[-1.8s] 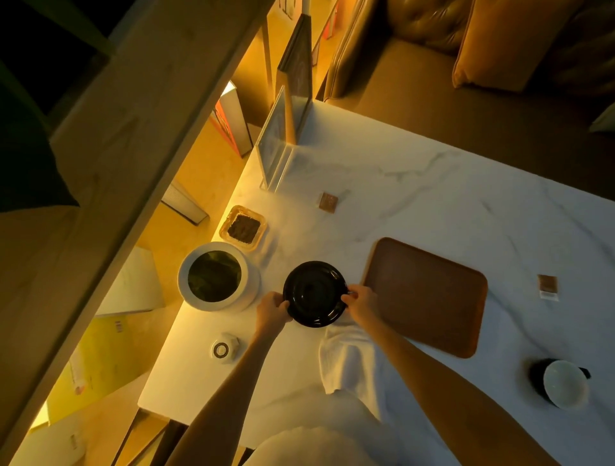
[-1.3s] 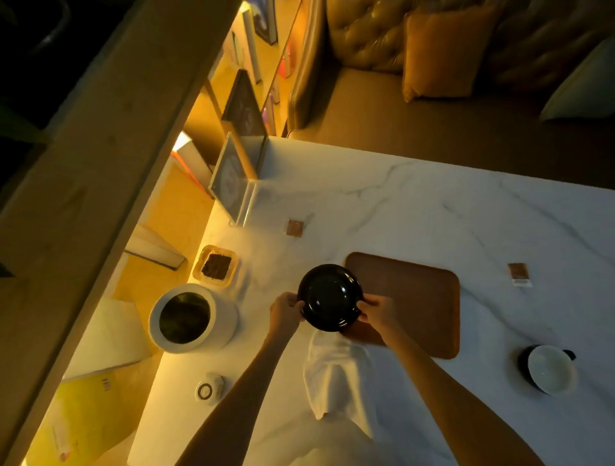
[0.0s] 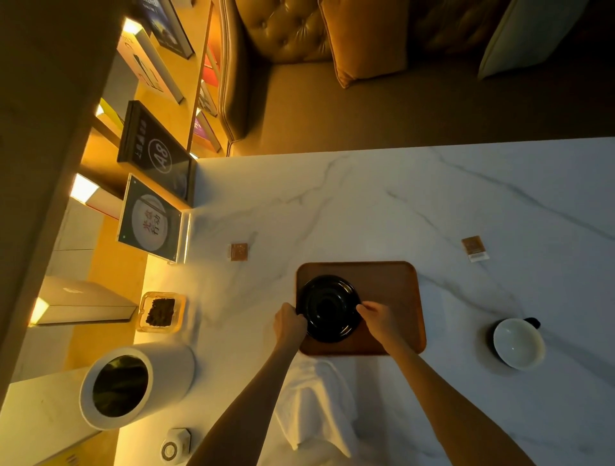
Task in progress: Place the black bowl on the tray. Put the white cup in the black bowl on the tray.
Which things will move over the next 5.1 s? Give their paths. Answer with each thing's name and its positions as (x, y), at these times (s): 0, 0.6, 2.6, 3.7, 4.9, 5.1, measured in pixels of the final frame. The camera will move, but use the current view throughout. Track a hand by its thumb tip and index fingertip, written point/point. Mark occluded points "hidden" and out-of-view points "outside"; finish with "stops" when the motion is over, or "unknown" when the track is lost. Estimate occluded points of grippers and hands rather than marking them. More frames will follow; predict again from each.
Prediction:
white cup with black handle: (518, 343) (518, 343) (518, 343) (511, 353) (337, 375) (332, 344)
left hand: (298, 319)/(295, 317) (296, 317)/(293, 317) (458, 368)/(446, 359) (502, 358)/(497, 332) (329, 397)/(315, 362) (319, 364)/(311, 334)
right hand: (359, 306)/(359, 307) (359, 307)/(357, 310) (593, 404)/(584, 400) (537, 365)/(523, 350) (352, 378)/(349, 355) (345, 345)/(342, 327)

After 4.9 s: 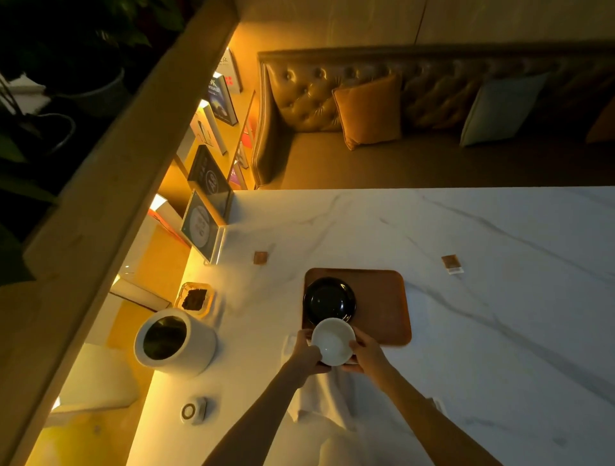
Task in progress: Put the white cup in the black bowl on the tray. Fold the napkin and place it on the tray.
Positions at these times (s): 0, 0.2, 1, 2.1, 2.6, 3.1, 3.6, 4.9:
white cup with black handle: (333, 341) (330, 319) (331, 302) stops
left hand: (326, 356)/(316, 333) (320, 334)/(314, 314) (322, 316)/(315, 300) (330, 321)/(314, 284) (329, 322)/(314, 285) (328, 323)/(312, 286) (278, 274)/(271, 271) (248, 268)/(245, 268)
right hand: (345, 343)/(344, 329) (341, 321)/(339, 308) (343, 298)/(344, 291) (333, 317)/(341, 281) (333, 317)/(341, 282) (333, 319)/(341, 282) (322, 254)/(327, 253) (257, 264)/(263, 263)

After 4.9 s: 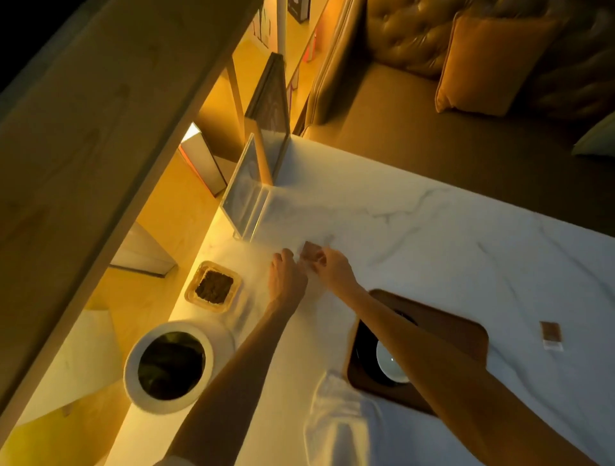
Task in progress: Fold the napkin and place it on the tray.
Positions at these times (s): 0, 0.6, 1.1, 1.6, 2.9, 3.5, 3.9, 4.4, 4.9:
white cloth napkin: (342, 423) (342, 434) (346, 339) hidden hidden hidden hidden hidden hidden
left hand: (296, 263)/(291, 259) (312, 429)/(315, 430) (305, 363)/(302, 355) unknown
right hand: (310, 264)/(317, 261) (328, 387)/(329, 380) (451, 337)/(455, 331) unknown

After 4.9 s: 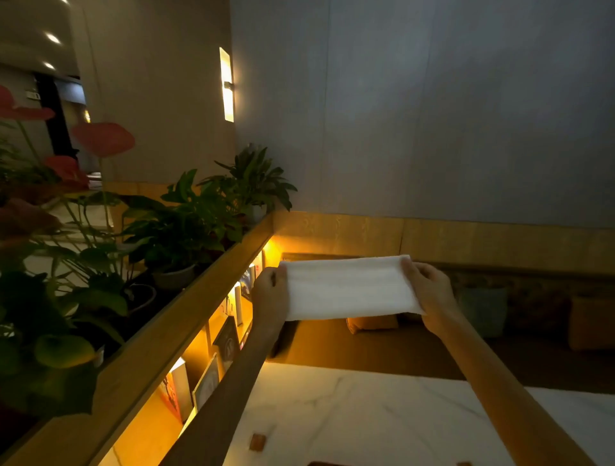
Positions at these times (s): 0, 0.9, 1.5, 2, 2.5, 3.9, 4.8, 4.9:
white cloth napkin: (348, 287) (344, 330) (343, 351) (349, 370) (364, 361) outside outside outside
left hand: (283, 262)/(289, 274) (344, 327)/(350, 332) (321, 343)/(324, 340) (328, 374)/(327, 352) (321, 349)/(341, 349) (381, 449)/(389, 450) outside outside
right hand: (402, 257)/(400, 263) (346, 324)/(342, 327) (366, 332)/(355, 318) (383, 372)/(370, 353) (404, 353)/(395, 348) (441, 452)/(437, 451) outside outside

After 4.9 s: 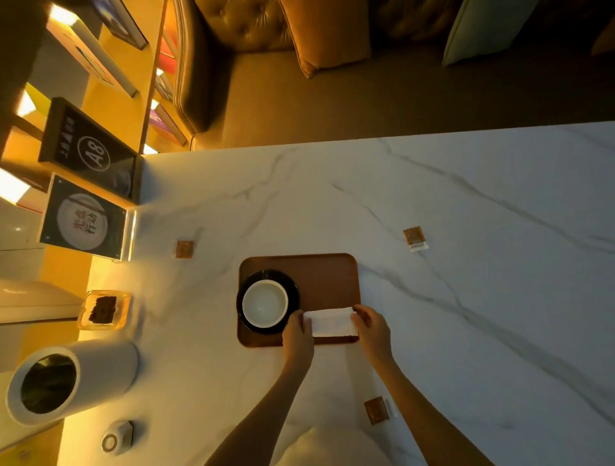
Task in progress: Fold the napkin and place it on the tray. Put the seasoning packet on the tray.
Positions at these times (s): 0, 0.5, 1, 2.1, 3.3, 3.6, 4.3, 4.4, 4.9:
brown seasoning packet: (415, 237) (415, 237) (415, 237) (415, 237) (415, 237) (415, 237) (414, 238) (415, 236) (372, 317)
brown seasoning packet: (378, 410) (378, 410) (378, 410) (378, 410) (394, 342) (386, 289) (378, 279) (378, 282) (368, 334)
left hand: (307, 317)/(303, 312) (313, 354)/(317, 315) (329, 353)/(315, 317) (334, 396)/(332, 382) (402, 353)/(405, 351) (397, 294)/(397, 293) (386, 282)/(389, 277) (385, 286)/(387, 278) (368, 313)/(386, 314)
right hand: (354, 315)/(357, 308) (338, 337)/(343, 314) (333, 352)/(344, 320) (419, 412)/(416, 408) (410, 341)/(407, 340) (421, 272)/(417, 276) (425, 237)/(426, 241) (425, 237)/(427, 239) (368, 312)/(365, 302)

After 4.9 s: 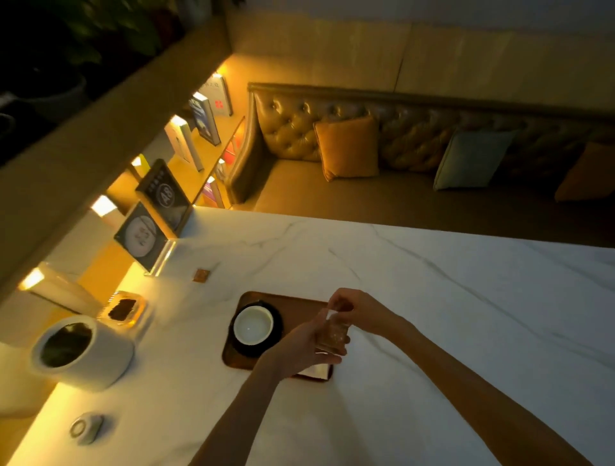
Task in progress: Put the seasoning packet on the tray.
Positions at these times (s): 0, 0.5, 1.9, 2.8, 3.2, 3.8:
brown seasoning packet: (201, 275) (201, 275) (201, 275) (162, 306) (144, 345) (163, 354)
brown seasoning packet: (333, 324) (232, 354) (178, 306) (152, 305) (133, 347) (152, 358)
brown seasoning packet: (329, 338) (231, 360) (181, 308) (156, 306) (138, 347) (157, 358)
left hand: (329, 314)/(344, 325) (232, 355)/(246, 348) (181, 302)/(183, 299) (139, 293)/(161, 294) (138, 341)/(150, 336) (151, 353)/(168, 350)
right hand: (330, 318)/(329, 311) (234, 336)/(231, 335) (199, 265)/(204, 266) (156, 306)/(166, 304) (141, 356)/(152, 342) (146, 386)/(140, 346)

